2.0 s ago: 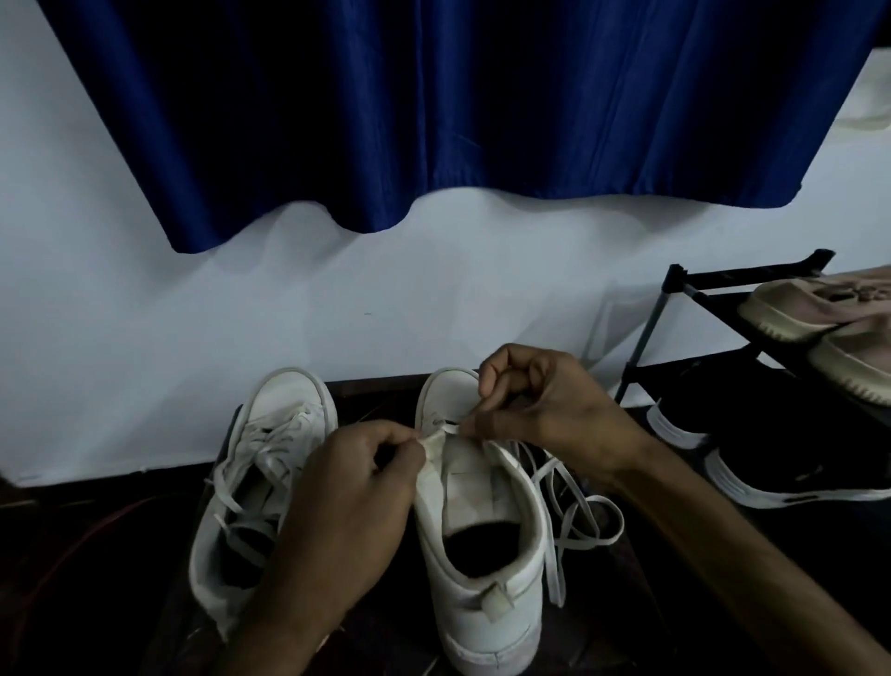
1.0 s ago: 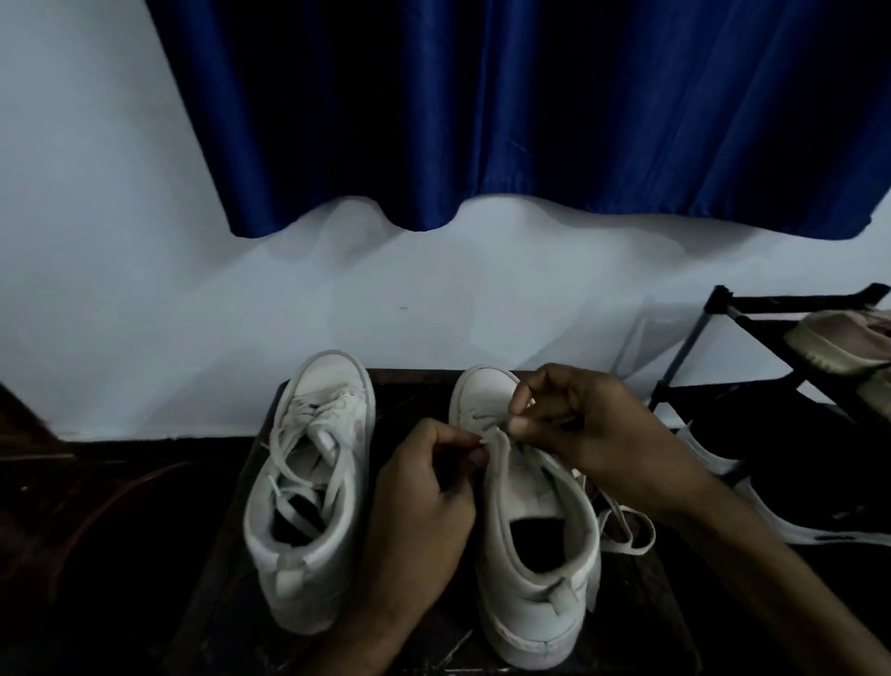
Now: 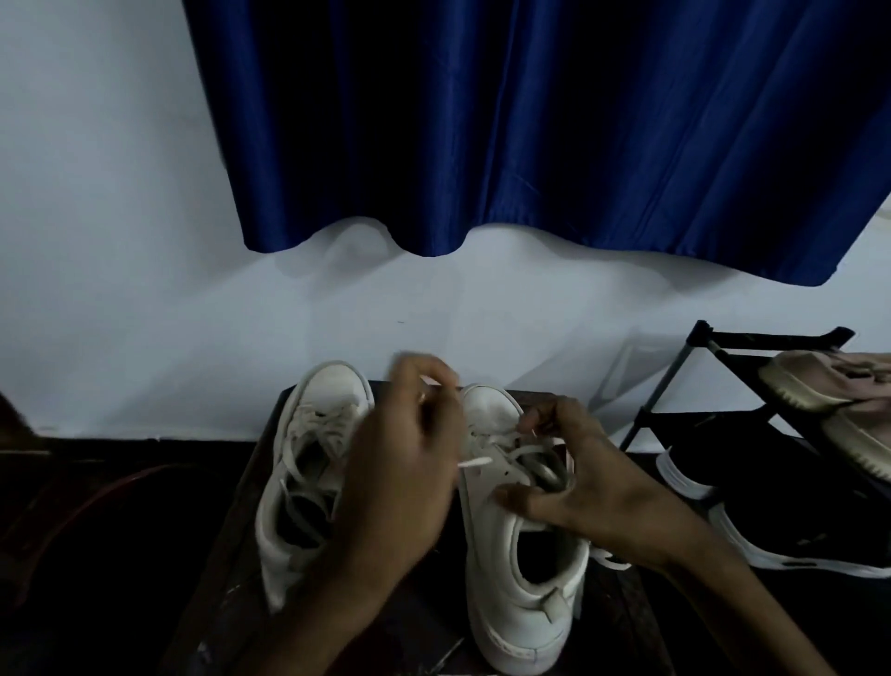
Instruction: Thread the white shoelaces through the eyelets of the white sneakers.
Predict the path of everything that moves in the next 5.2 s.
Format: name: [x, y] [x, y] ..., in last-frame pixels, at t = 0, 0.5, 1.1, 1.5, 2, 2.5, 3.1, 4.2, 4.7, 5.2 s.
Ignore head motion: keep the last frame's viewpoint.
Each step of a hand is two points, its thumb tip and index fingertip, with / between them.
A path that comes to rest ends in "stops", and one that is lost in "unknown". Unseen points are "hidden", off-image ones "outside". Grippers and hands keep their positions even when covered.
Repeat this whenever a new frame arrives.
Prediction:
white sneaker: [518, 537] [520, 533] [527, 536] [525, 534] [523, 536] [516, 550] [516, 531] [519, 521] [519, 510] [520, 517]
white shoelace: [494, 457] [481, 435] [511, 444] [500, 422] [506, 444] [488, 469] [487, 442] [578, 502] [573, 487] [578, 494]
left hand: [451, 384]/[464, 390] [400, 345]/[434, 376] [501, 433]/[485, 423] [402, 295]/[426, 319] [499, 445]/[480, 444] [478, 462]/[477, 506] [462, 416]/[444, 431] [542, 463]/[493, 447] [514, 458]/[487, 469] [469, 445]/[483, 434]
right hand: [496, 503]/[517, 431] [504, 504]/[557, 471] [501, 505]/[561, 470] [498, 500]/[557, 472] [496, 502]/[530, 460] [494, 515]/[570, 518] [534, 457]/[578, 518] [581, 411]/[580, 414] [526, 425]/[526, 417] [522, 422]/[520, 429]

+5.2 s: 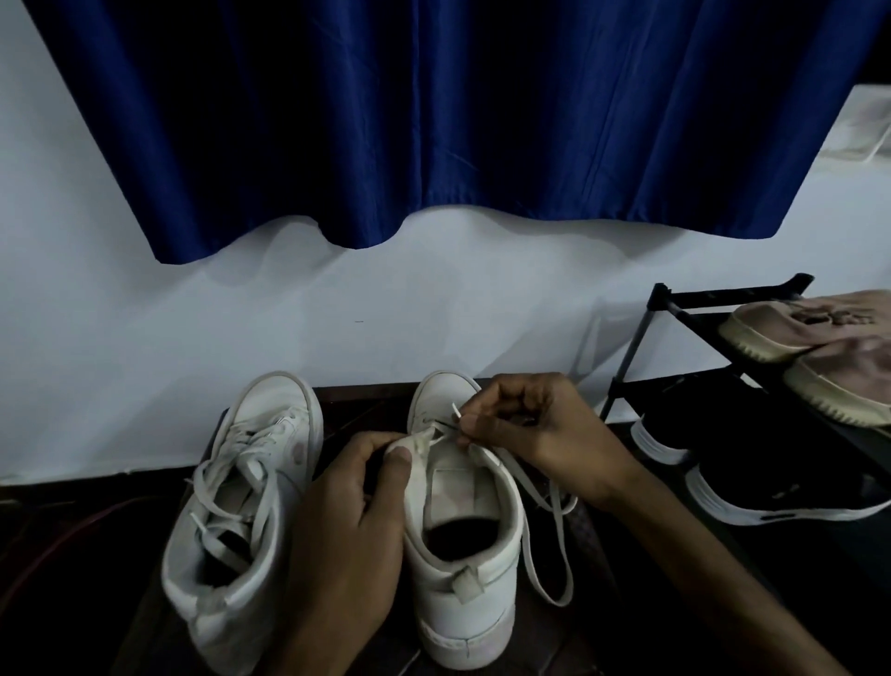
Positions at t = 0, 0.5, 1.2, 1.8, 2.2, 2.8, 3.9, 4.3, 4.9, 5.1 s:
white sneaker: [462, 523] [467, 528] [477, 524] [480, 534] [495, 539] [452, 546] [460, 550] [463, 553] [463, 555] [455, 555]
white shoelace: [529, 488] [533, 482] [536, 505] [539, 515] [505, 457] [440, 447] [336, 456] [447, 470] [413, 494] [422, 490]
left hand: [402, 451]/[419, 437] [404, 451]/[417, 461] [418, 447]/[427, 458] [422, 447]/[435, 466] [434, 452]/[453, 464] [439, 463]/[439, 483] [209, 383]/[215, 394] [463, 497]/[446, 469] [403, 520]/[384, 567] [475, 620]/[442, 635]
right hand: [466, 419]/[465, 425] [483, 407]/[480, 410] [463, 427]/[464, 434] [455, 457]/[447, 448] [456, 450]/[453, 435] [436, 485]/[475, 506] [475, 479]/[512, 498] [472, 480]/[508, 499] [477, 475]/[513, 500] [478, 467]/[511, 484]

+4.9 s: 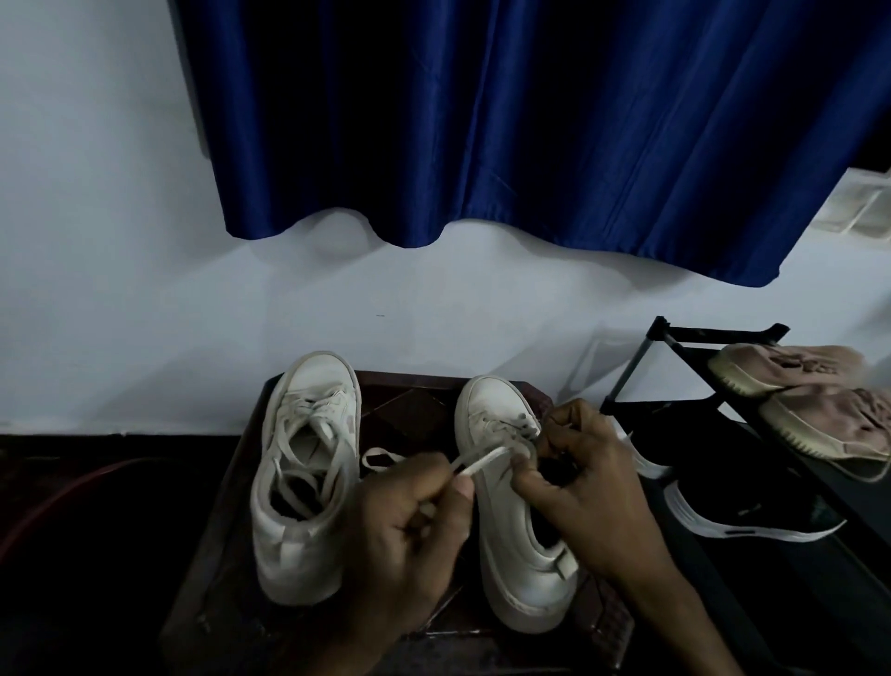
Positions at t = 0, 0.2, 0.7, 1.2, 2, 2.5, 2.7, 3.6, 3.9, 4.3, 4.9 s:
white sneaker: [515, 509] [509, 508] [518, 505] [518, 505] [518, 505] [518, 505] [518, 505] [536, 504] [543, 508] [547, 507] [517, 511]
white shoelace: [477, 457] [458, 465] [501, 442] [456, 461] [451, 452] [459, 468] [465, 470] [542, 429] [551, 430] [545, 430] [529, 429]
left hand: [472, 475]/[447, 514] [498, 575]/[471, 584] [493, 554]/[481, 542] [467, 576]/[459, 558] [479, 542]/[461, 539] [435, 351]/[454, 346] [452, 368]/[474, 352] [554, 430]/[546, 436] [563, 433]/[550, 437] [545, 428]/[546, 430] [527, 431]/[531, 434]
right hand: [515, 453]/[542, 477] [518, 447]/[542, 464] [369, 497]/[383, 470] [415, 375]/[429, 377] [438, 398]/[438, 399] [438, 381]/[444, 388] [461, 372]/[466, 382] [570, 438]/[551, 441] [579, 434]/[560, 442] [579, 437]/[560, 442] [558, 437]/[540, 458]

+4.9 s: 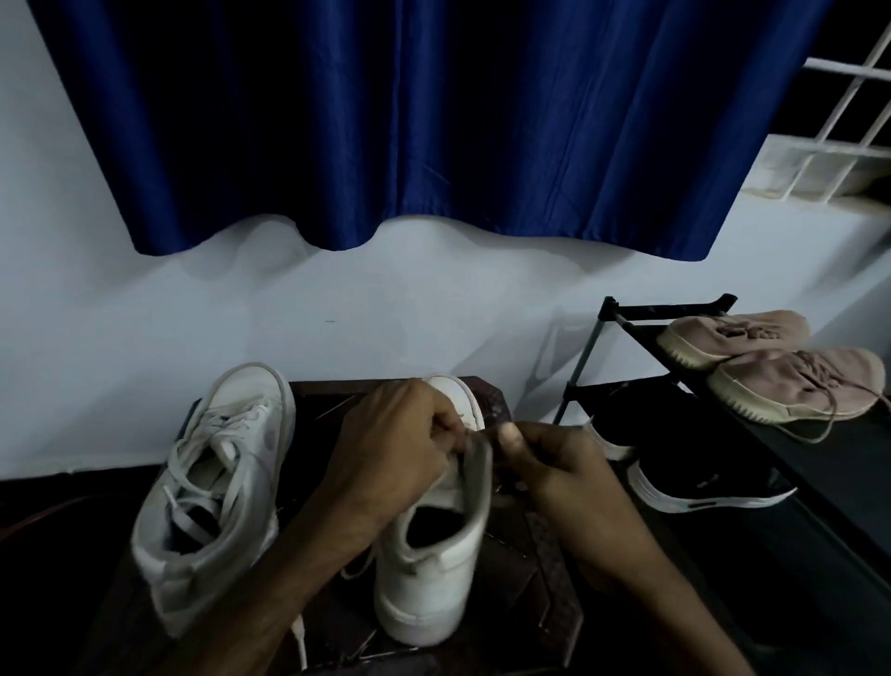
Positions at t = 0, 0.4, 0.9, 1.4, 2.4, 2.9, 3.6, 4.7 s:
white shoelace: [464, 425] [456, 436] [475, 452] [492, 496] [497, 524] [464, 471] [474, 482] [428, 425]
left hand: [462, 428]/[466, 430] [480, 464]/[463, 457] [457, 468]/[465, 431] [459, 474]/[460, 459] [460, 473]/[426, 409] [461, 474]/[420, 405] [455, 469]/[410, 407] [385, 427]/[406, 452]
right hand: [490, 432]/[473, 456] [471, 450]/[479, 451] [511, 428]/[505, 455] [519, 518]/[531, 541] [506, 540]/[519, 550] [474, 486]/[485, 498] [506, 535]/[517, 537] [464, 435]/[477, 443]

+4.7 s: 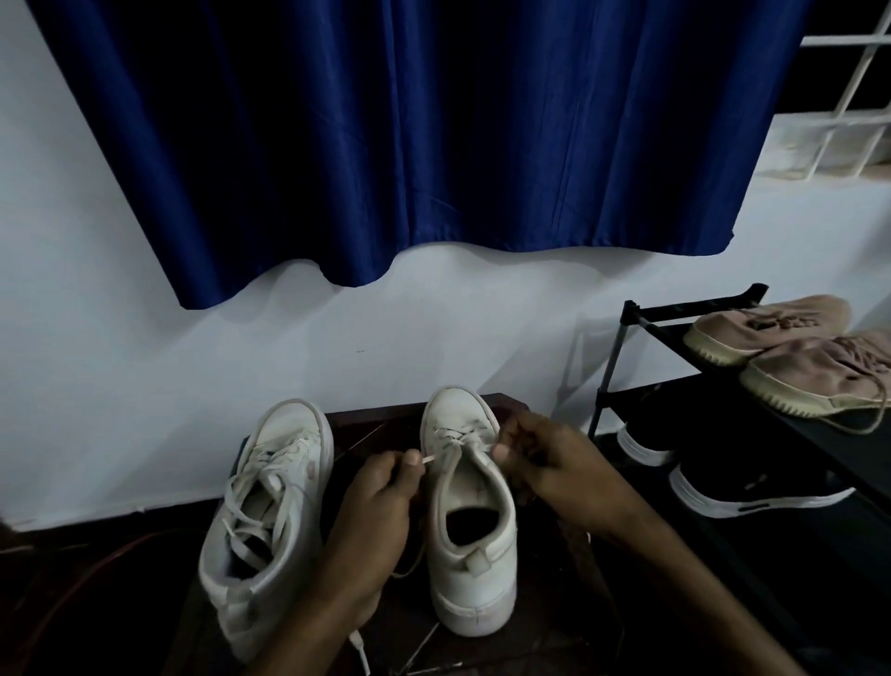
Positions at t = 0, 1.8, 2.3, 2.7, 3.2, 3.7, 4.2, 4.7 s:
white sneaker: [468, 516] [462, 495] [462, 495] [455, 515] [468, 534] [471, 534] [457, 529] [451, 528]
white shoelace: [452, 443] [431, 440] [437, 452] [426, 456] [470, 440] [471, 454] [480, 448] [473, 448]
left hand: [413, 449]/[435, 471] [520, 581]/[519, 598] [330, 639]/[391, 629] outside [471, 434]/[474, 433] [482, 444]/[478, 442] [489, 459]/[472, 445] [456, 439]/[453, 431]
right hand: [488, 450]/[501, 457] [530, 458]/[522, 450] [534, 457]/[532, 450] [468, 445]/[481, 447] [480, 456]/[497, 475] [489, 457]/[491, 462] [496, 451]/[491, 462] [508, 452]/[506, 469]

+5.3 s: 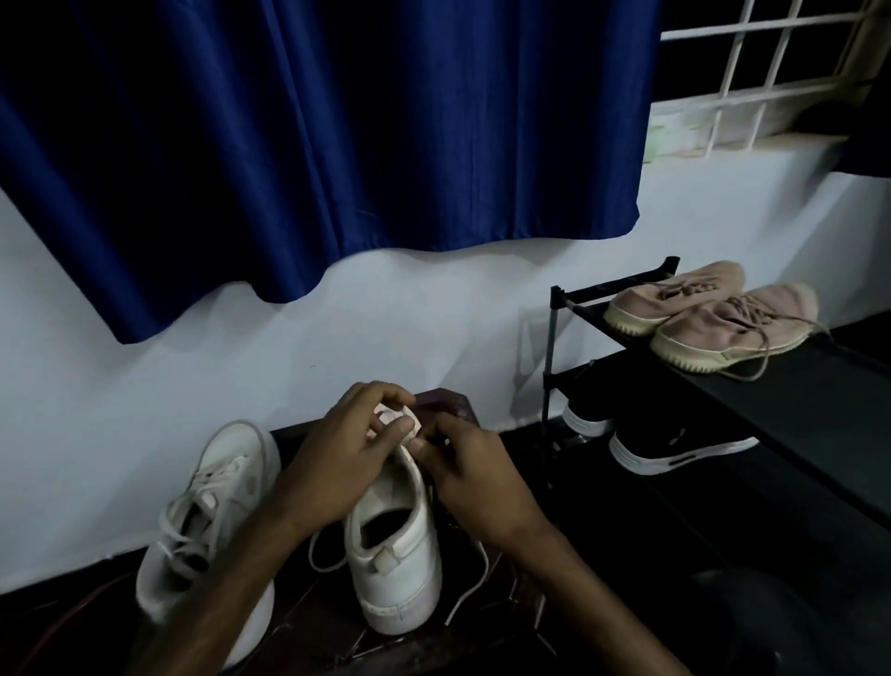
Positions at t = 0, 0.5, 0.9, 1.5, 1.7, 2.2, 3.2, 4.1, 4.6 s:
white sneaker: [391, 518] [399, 518] [393, 500] [387, 494] [389, 496] [390, 496] [392, 496] [396, 520] [404, 518]
white shoelace: [404, 421] [421, 459] [373, 449] [363, 448] [392, 453] [394, 452] [395, 449] [430, 489] [464, 458]
left hand: [416, 421]/[418, 409] [387, 476]/[364, 469] [371, 484]/[336, 451] [361, 479]/[310, 444] [362, 483]/[312, 446] [365, 481]/[313, 449] [367, 482]/[332, 448] [412, 463]/[424, 447] [411, 449]/[412, 461]
right hand: [405, 436]/[419, 452] [450, 470]/[454, 479] [409, 451]/[413, 457] [394, 450]/[408, 457] [441, 507]/[459, 517] [435, 508]/[446, 515] [419, 478]/[438, 490] [442, 520]/[435, 536] [532, 426]/[533, 442]

